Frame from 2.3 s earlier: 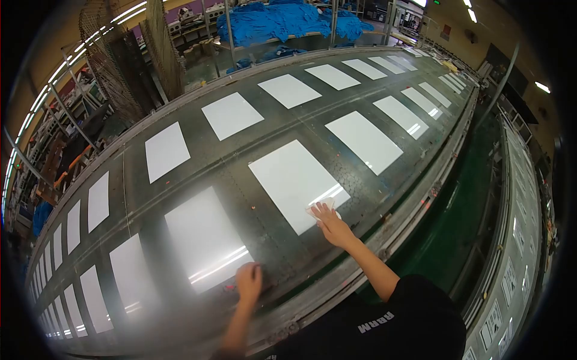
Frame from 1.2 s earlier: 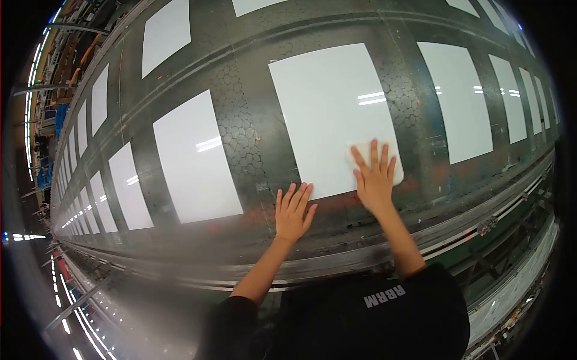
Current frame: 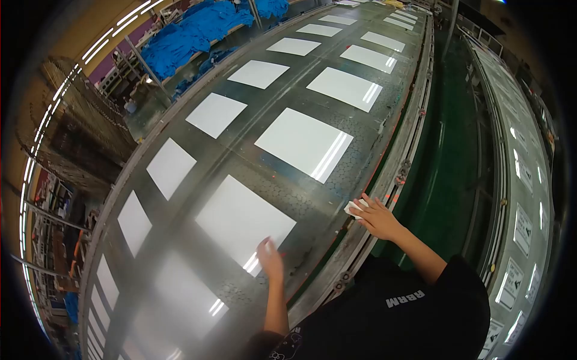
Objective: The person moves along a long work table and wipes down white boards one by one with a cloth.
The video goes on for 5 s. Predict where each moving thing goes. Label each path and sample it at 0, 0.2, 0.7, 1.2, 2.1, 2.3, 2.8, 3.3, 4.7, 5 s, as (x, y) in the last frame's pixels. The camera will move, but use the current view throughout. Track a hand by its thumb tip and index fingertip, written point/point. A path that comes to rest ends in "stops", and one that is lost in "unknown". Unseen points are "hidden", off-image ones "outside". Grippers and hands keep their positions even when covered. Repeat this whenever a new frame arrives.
white wiping cloth: (357, 208) (341, 169) (273, 132) (332, 129) (361, 158) (383, 102) (361, 99) (345, 86) (401, 58) (387, 64)
left hand: (273, 241)/(271, 238) (327, 193)/(314, 185) (328, 181)/(321, 171) (328, 181)/(321, 172) (329, 178)/(322, 174) (321, 153)/(317, 157) (373, 111)/(369, 107) (372, 112)/(369, 107) (383, 82)/(381, 83) (394, 72)/(389, 69)
right hand: (357, 221)/(348, 209) (348, 182)/(338, 171) (269, 141)/(259, 140) (327, 141)/(317, 140) (366, 155)/(358, 160) (389, 102)/(380, 103) (362, 104)/(353, 102) (343, 91)/(335, 89) (399, 57)/(392, 58) (389, 67)/(383, 67)

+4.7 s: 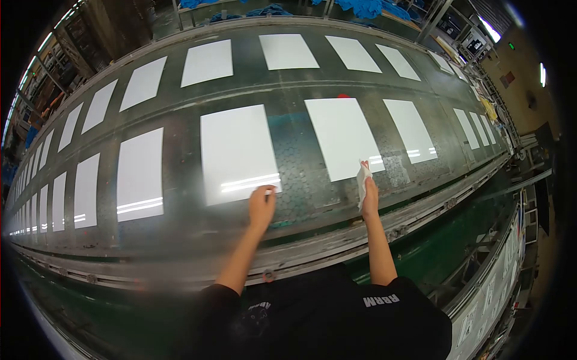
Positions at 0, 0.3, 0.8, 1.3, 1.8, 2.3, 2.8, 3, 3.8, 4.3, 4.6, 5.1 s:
white wiping cloth: (363, 183) (349, 166) (329, 114) (356, 117) (369, 177) (440, 198) (422, 157) (408, 123) (417, 115) (436, 168) (459, 180) (485, 173)
left hand: (274, 192)/(273, 189) (345, 185)/(343, 175) unknown
right hand: (357, 179)/(352, 169) (345, 173)/(337, 164) (322, 114)/(316, 105) (342, 116)/(335, 108) (359, 183)/(350, 175) (445, 191)/(434, 191) (417, 161)/(412, 152) (401, 126)/(397, 117) (409, 116)/(405, 108) (434, 177)/(428, 171) (463, 178)/(455, 179) (492, 176)/(487, 170)

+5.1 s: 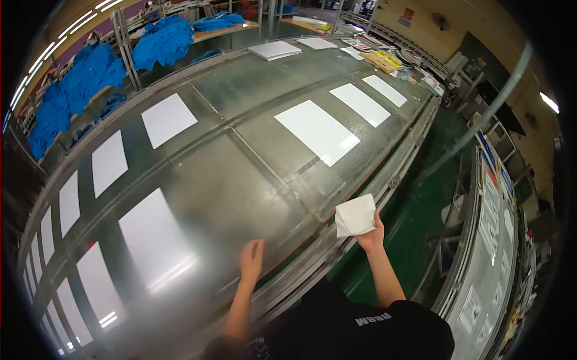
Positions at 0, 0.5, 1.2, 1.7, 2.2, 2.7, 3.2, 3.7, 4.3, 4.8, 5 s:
white wiping cloth: (355, 216) (341, 151) (328, 148) (308, 113) (354, 153) (409, 170) (448, 171) (401, 119) (355, 106) (377, 116) (364, 105)
left hand: (262, 244)/(265, 244) (337, 174)/(331, 162) (334, 174)/(329, 162) (334, 174)/(330, 162) (335, 171)/(329, 164) (327, 173)/(324, 170) (359, 161)/(350, 155) (392, 139)/(386, 132) (387, 137)/(379, 128) stops
right hand: (377, 210)/(362, 203) (336, 158)/(327, 151) (322, 157)/(313, 152) (296, 116)/(290, 111) (353, 153)/(344, 153) (420, 164)/(411, 161) (453, 169)/(449, 168) (403, 126)/(396, 115) (357, 109)/(347, 102) (379, 118)/(371, 114) (366, 107)/(358, 102)

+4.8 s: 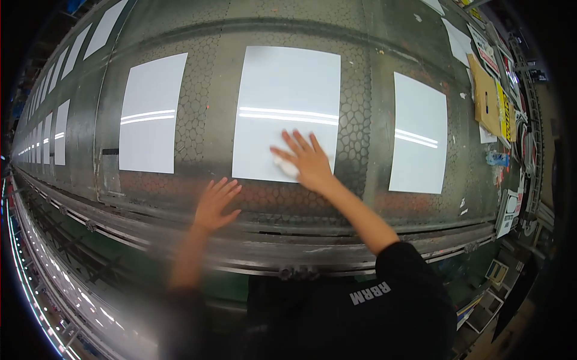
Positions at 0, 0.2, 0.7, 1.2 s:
white wiping cloth: (292, 162) (301, 119) (310, 145) (440, 230)
left hand: (237, 210)/(240, 187) (237, 210)/(240, 187) (237, 210)/(240, 187) (321, 201)/(320, 197)
right hand: (297, 166)/(273, 148) (307, 123)/(282, 104) (299, 151)/(288, 135) (434, 226)/(446, 211)

